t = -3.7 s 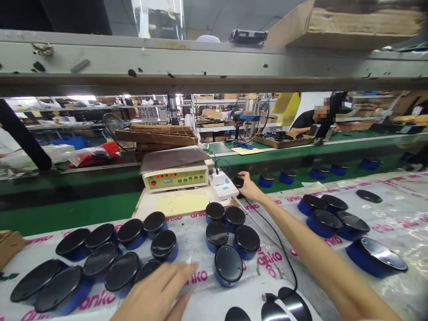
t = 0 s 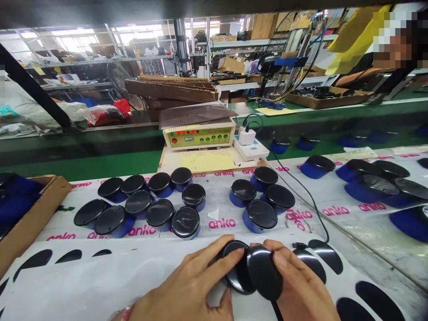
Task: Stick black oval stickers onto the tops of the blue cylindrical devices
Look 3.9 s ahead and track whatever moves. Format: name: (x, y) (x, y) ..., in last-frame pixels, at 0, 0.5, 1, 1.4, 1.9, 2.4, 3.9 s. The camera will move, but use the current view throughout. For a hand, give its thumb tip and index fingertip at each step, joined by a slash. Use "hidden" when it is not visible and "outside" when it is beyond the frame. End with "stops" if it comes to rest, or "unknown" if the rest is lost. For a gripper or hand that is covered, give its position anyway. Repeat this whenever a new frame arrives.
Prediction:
blue cylindrical device: (237, 266) (237, 271) (238, 272) (238, 272) (242, 273) (217, 213) (207, 218)
black oval sticker: (265, 272) (242, 274) (241, 272) (239, 271) (244, 273) (217, 212) (207, 214)
left hand: (224, 298)/(238, 245) (243, 318)/(230, 229) (241, 313)/(232, 233) (241, 313)/(233, 233) (239, 305)/(252, 250) (221, 228)/(226, 202) (188, 311)/(193, 287)
right hand: (278, 255)/(265, 249) (260, 260)/(262, 275) (255, 261)/(263, 280) (254, 258)/(265, 280) (254, 247)/(285, 276) (249, 222)/(246, 199) (255, 240)/(246, 206)

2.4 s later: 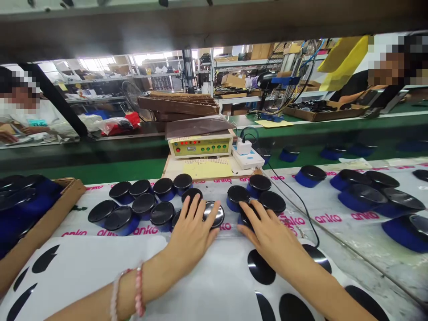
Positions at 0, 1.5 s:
blue cylindrical device: (213, 215) (202, 217)
blue cylindrical device: (251, 214) (243, 222)
black oval sticker: (213, 213) (203, 213)
left hand: (217, 230)/(221, 205) (183, 296)/(188, 275)

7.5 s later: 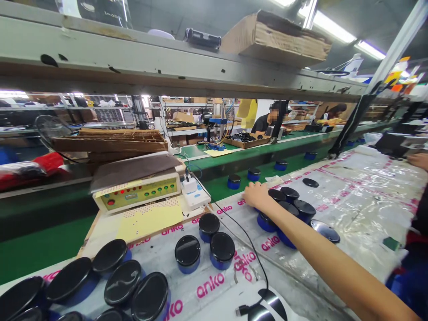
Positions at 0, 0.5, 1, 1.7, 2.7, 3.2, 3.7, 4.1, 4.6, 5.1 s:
blue cylindrical device: (188, 253) (188, 253) (188, 253) (188, 255) outside outside outside outside outside outside
right hand: (240, 192)/(241, 185) (273, 167)/(274, 162) (233, 216)/(226, 195) (189, 276)/(184, 247) outside/(171, 294) outside unknown

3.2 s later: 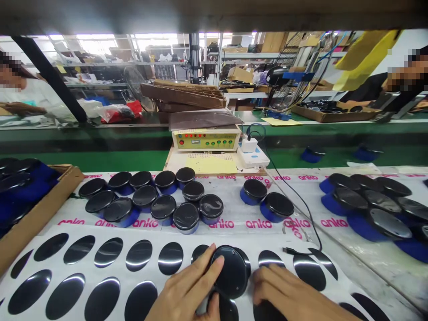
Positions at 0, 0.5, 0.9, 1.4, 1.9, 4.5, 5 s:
blue cylindrical device: (229, 272) (230, 273) (229, 274) (228, 274) (229, 274) (214, 180) (214, 180)
blue cylindrical device: (277, 207) (277, 207) (277, 207) (277, 207) (277, 207) (285, 208) (267, 251)
black oval sticker: hidden hidden (232, 275) (230, 273) (230, 273) (214, 177) (214, 177)
left hand: (203, 283)/(222, 259) (223, 301)/(224, 255) (224, 309)/(218, 240) (223, 304)/(219, 240) (223, 304)/(219, 240) (283, 227)/(302, 216) (259, 267)/(274, 243)

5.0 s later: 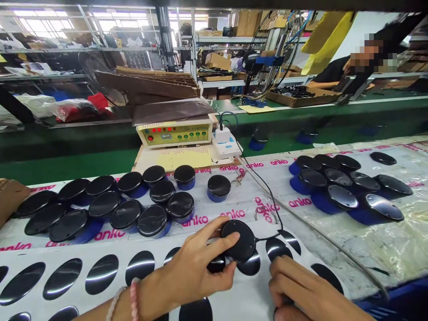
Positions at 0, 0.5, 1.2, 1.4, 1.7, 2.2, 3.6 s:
blue cylindrical device: (237, 241) (221, 222) (221, 235) (223, 239) (220, 238) (226, 255) (237, 268)
black oval sticker: hidden hidden (268, 261) (240, 255) (236, 247) (231, 256) (238, 264)
left hand: (227, 260)/(239, 234) (211, 220)/(217, 209) (214, 257)/(230, 222) (215, 265)/(231, 225) (219, 266)/(231, 227) (239, 296)/(236, 226) (241, 293)/(261, 260)

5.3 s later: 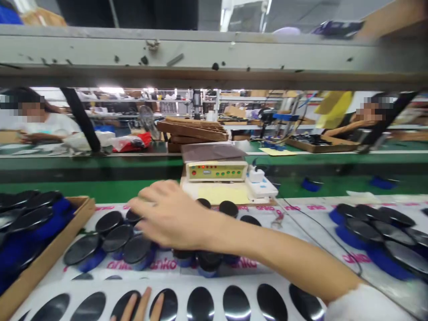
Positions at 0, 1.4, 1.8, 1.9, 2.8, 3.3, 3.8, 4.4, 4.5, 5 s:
blue cylindrical device: hidden (250, 230) (250, 230) (250, 230) (250, 230) (250, 230) (250, 230) (248, 228) (246, 228) (152, 179)
blue cylindrical device: hidden outside outside outside outside outside outside outside (164, 293) (115, 184)
black oval sticker: hidden (251, 228) (251, 228) (251, 228) (251, 228) (251, 228) (251, 228) (247, 225) (245, 225) (153, 174)
black oval sticker: hidden hidden hidden hidden outside outside outside outside (166, 290) (115, 180)

